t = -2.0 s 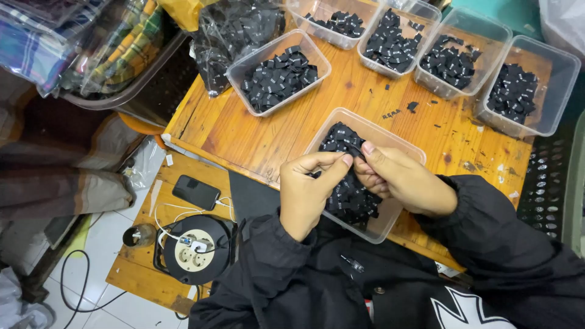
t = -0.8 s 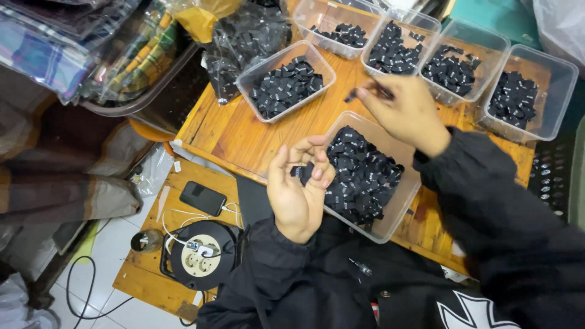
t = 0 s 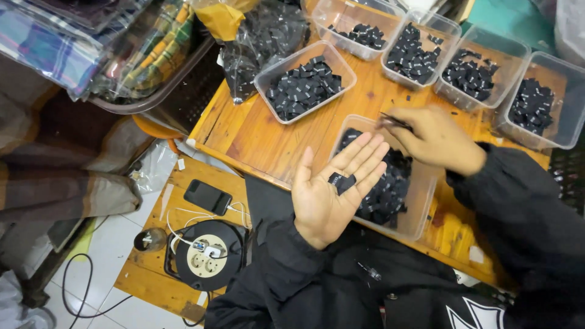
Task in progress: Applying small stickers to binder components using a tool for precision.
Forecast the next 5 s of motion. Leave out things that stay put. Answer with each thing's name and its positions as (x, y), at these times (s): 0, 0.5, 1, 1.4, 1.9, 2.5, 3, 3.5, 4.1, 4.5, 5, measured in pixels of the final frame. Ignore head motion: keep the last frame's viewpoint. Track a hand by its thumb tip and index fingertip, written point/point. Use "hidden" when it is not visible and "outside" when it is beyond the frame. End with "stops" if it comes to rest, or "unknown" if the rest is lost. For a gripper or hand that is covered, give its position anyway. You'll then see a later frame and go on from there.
black thread snips: (397, 122) (371, 180) (421, 144) (423, 156) (430, 150) (400, 169) (393, 171) (391, 171) stops
small black size label: (345, 184) (347, 181) (381, 149) (383, 158) (389, 163) (384, 168) stops
left hand: (309, 144)/(371, 138) (330, 147)/(380, 139) (360, 161)/(372, 145) (385, 169)/(383, 164) (393, 171)/(387, 165) (384, 175)/(380, 184) (383, 176)/(382, 181) stops
right hand: (388, 126)/(379, 126) (350, 195)/(351, 173) (384, 153)/(374, 149) (383, 158)/(383, 175) (392, 161)/(391, 158) (402, 163)/(402, 185) (396, 167)/(400, 189) (395, 162)/(399, 188) (393, 163)/(400, 187) stops

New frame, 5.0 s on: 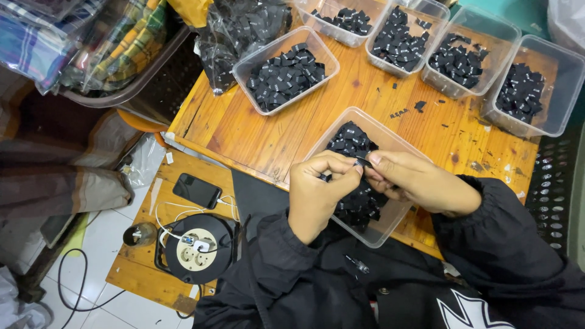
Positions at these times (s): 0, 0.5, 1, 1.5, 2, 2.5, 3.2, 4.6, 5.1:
black thread snips: (367, 164) (400, 147) (409, 154) (411, 151) (398, 141) (389, 162) (380, 161) (378, 164) (400, 144)
small black size label: (358, 163) (362, 159) (365, 153) (366, 156) (366, 156) (374, 160) stops
left hand: (361, 169)/(358, 169) (362, 162)/(363, 158) (360, 155)/(369, 155) (366, 160)/(366, 151) (365, 161)/(364, 153) (369, 167)/(371, 165) (368, 168)/(371, 165) (371, 169)/(374, 161) (365, 164)/(370, 161)
right hand: (370, 156)/(380, 181) (369, 159)/(368, 149) (389, 143)/(386, 139) (382, 161)/(378, 146) (401, 132)/(379, 158) (387, 152)/(395, 183) (384, 155)/(400, 180) (378, 153)/(401, 179) (380, 146)/(372, 155)

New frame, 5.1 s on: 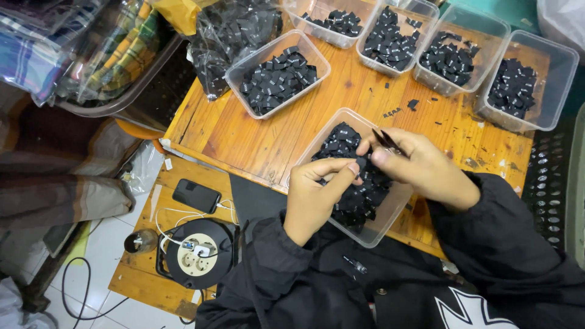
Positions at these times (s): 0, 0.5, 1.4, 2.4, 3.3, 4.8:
black thread snips: (389, 144) (402, 137) (348, 43) (392, 141) (393, 129) (359, 160)
small black size label: hidden hidden (323, 168) (359, 144) (352, 156) (352, 159)
left hand: (355, 166)/(361, 162) (358, 167)/(359, 158) (279, 133)/(341, 122) (363, 158)/(358, 138) (350, 159)/(352, 162) (353, 163)/(353, 160)
right hand: (370, 147)/(362, 157) (369, 156)/(367, 146) (321, 53)/(323, 56) (366, 152)/(364, 147) (373, 133)/(368, 145) (357, 150)/(376, 177)

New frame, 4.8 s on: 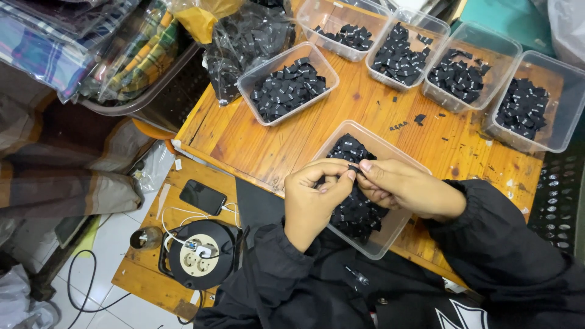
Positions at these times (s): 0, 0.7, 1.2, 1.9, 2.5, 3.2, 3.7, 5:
black thread snips: (360, 170) (359, 172) (362, 171) (390, 152) (390, 149) (398, 142) (392, 148) (368, 171)
small black size label: (353, 169) (352, 170) (352, 168) (354, 171) (355, 165) (355, 168) (359, 165) (346, 156)
left hand: (354, 172)/(355, 170) (356, 175)/(354, 173) (353, 174)/(353, 171) (343, 166)/(355, 170) (356, 172)/(354, 172) (351, 170)/(354, 170) (356, 172)/(352, 166) (341, 156)/(338, 151)
right hand: (359, 160)/(377, 188) (356, 157)/(376, 188) (362, 154)/(376, 190) (359, 165)/(358, 159) (359, 158)/(357, 153) (371, 149)/(368, 149) (363, 159)/(360, 155) (367, 155)/(346, 171)

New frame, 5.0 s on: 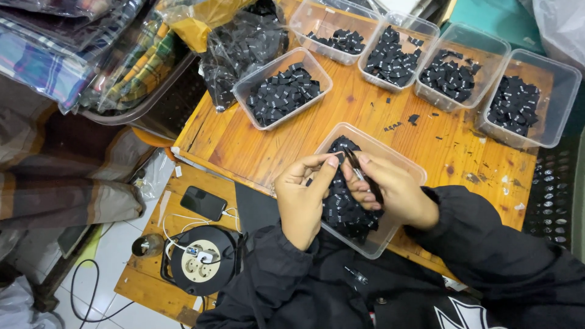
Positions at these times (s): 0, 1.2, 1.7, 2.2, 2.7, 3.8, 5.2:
black thread snips: (362, 173) (357, 178) (357, 178) (380, 149) (398, 107) (364, 89) (376, 154)
small black size label: (339, 158) (341, 160) (341, 160) (344, 165) (355, 122) hidden hidden
small black size label: hidden hidden hidden hidden (308, 180) (298, 164) (339, 160)
left hand: (334, 158)/(332, 153) (337, 161)/(333, 153) (336, 160)/(333, 155) (330, 159)/(344, 159) (294, 150)/(329, 143) (277, 131)/(326, 124) (338, 164)/(334, 157)
right hand: (360, 156)/(341, 173) (354, 157)/(349, 183) (355, 155)/(350, 184) (350, 162)/(350, 154) (363, 117)/(368, 109) (334, 101)/(345, 109) (381, 136)/(352, 155)

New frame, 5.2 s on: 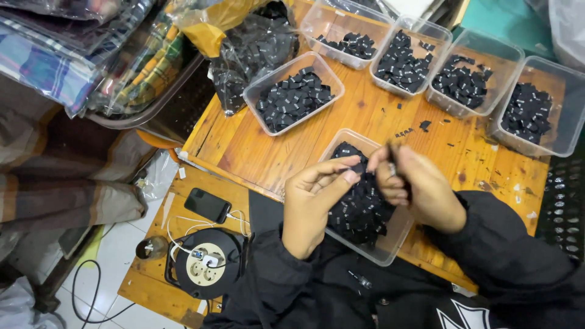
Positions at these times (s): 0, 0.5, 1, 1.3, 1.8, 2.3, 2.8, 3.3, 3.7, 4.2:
black thread snips: (395, 163) (374, 179) (374, 181) (374, 182) (401, 165) (390, 173) (400, 164) (401, 159) (453, 136) (449, 109)
left hand: (356, 174)/(352, 166) (353, 174)/(348, 169) (356, 175)/(351, 171) (357, 177)/(351, 174) (357, 177)/(351, 172) (359, 178)/(352, 173) (358, 177)/(357, 174) (350, 174)/(351, 172) (305, 109)/(305, 104) (261, 172)/(259, 143)
right hand: (400, 145)/(369, 163) (378, 165)/(364, 194) (377, 163)/(369, 195) (377, 163)/(371, 197) (370, 176)/(368, 160) (364, 186)/(361, 182) (371, 173)/(368, 166) (385, 159)/(374, 169) (430, 126)/(420, 141) (430, 102)/(429, 104)

